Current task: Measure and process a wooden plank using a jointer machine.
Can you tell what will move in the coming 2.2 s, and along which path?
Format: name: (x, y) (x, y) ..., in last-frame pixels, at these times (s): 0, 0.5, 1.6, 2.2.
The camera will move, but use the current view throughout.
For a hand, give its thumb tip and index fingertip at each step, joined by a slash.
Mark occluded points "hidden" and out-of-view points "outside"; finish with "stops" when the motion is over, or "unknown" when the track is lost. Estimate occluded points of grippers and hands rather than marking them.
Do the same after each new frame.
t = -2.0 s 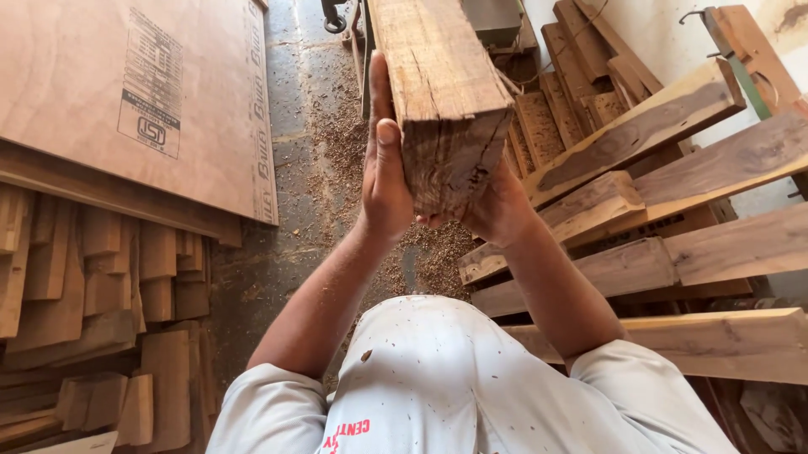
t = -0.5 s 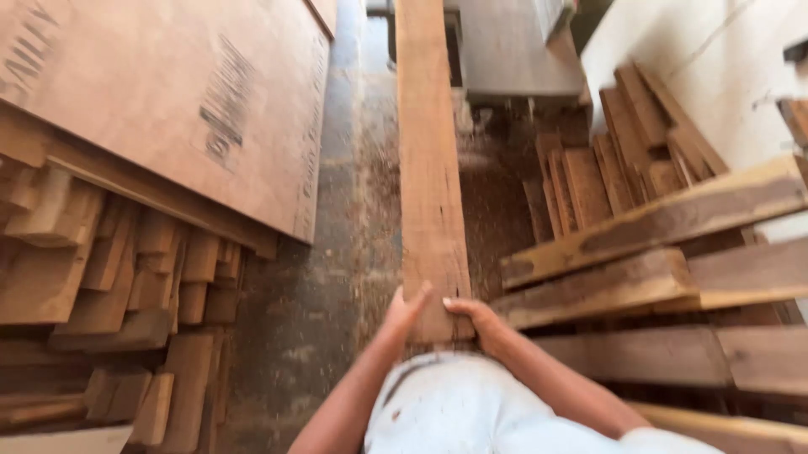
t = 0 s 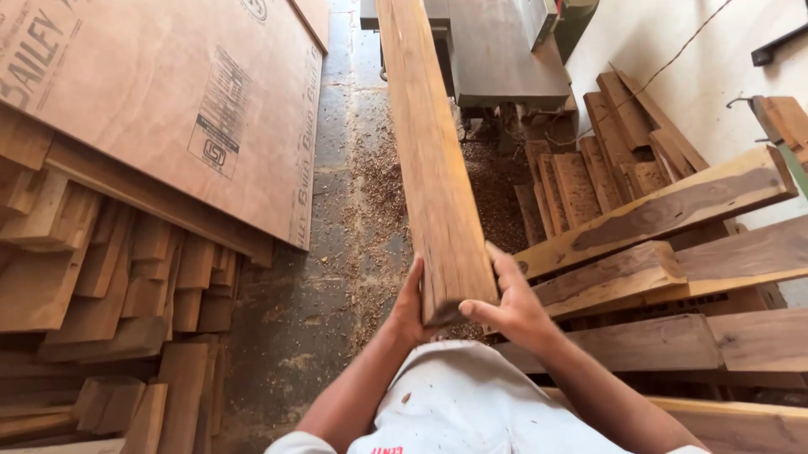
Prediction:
long thick wooden plank: (429, 139) (449, 145) (443, 168) (443, 190)
left hand: (416, 256)/(448, 274) (393, 182)/(457, 175) (420, 265)/(439, 281) (440, 310)/(442, 323)
right hand: (460, 305)/(479, 251) (469, 237)/(512, 156) (487, 322)/(487, 286) (494, 336)/(471, 331)

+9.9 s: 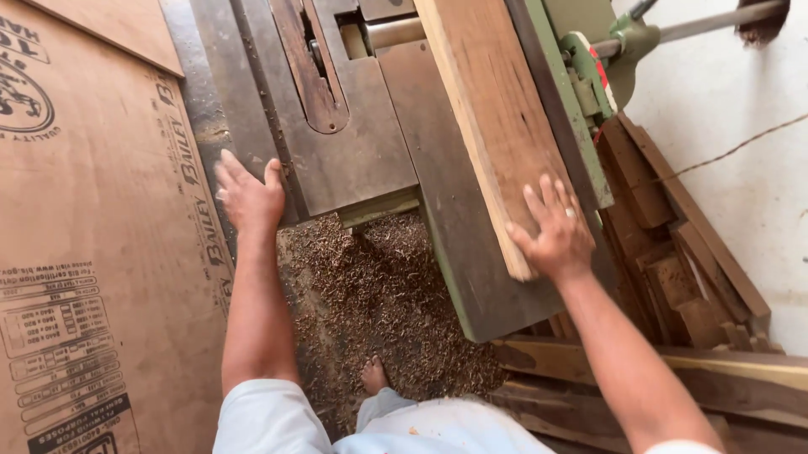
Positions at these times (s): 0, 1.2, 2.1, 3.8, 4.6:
long thick wooden plank: (492, 95) outside outside (267, 130) (269, 227)
black metal crank handle: outside outside outside outside (724, 253)
left hand: (274, 162)/(224, 150) (295, 170)/(246, 164) (281, 158)/(249, 157) (318, 317)/(270, 329) (326, 343)/(254, 346)
right hand: (511, 226)/(528, 189) outside (292, 27)/outside outside (719, 250)/(726, 244)

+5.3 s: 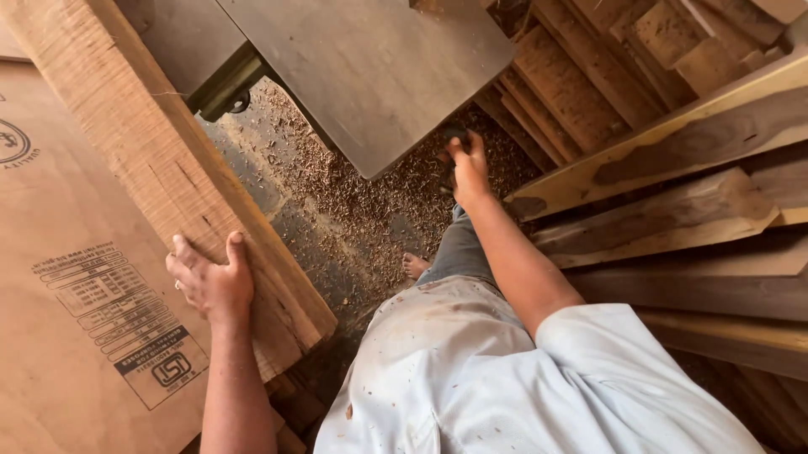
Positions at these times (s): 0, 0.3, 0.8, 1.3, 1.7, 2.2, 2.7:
long thick wooden plank: (133, 139) (121, 106) (117, 97) (96, 68) (133, 105) (127, 110) (120, 113)
black metal crank handle: (457, 141) (453, 144) (446, 137) (492, 113) (459, 150) (418, 195) (480, 115)
right hand: (456, 141)/(458, 131) (440, 145)/(461, 131) (436, 140)/(451, 125) (481, 123)/(497, 121) (418, 184)/(430, 190) (407, 195)/(420, 201) (474, 130)/(482, 131)

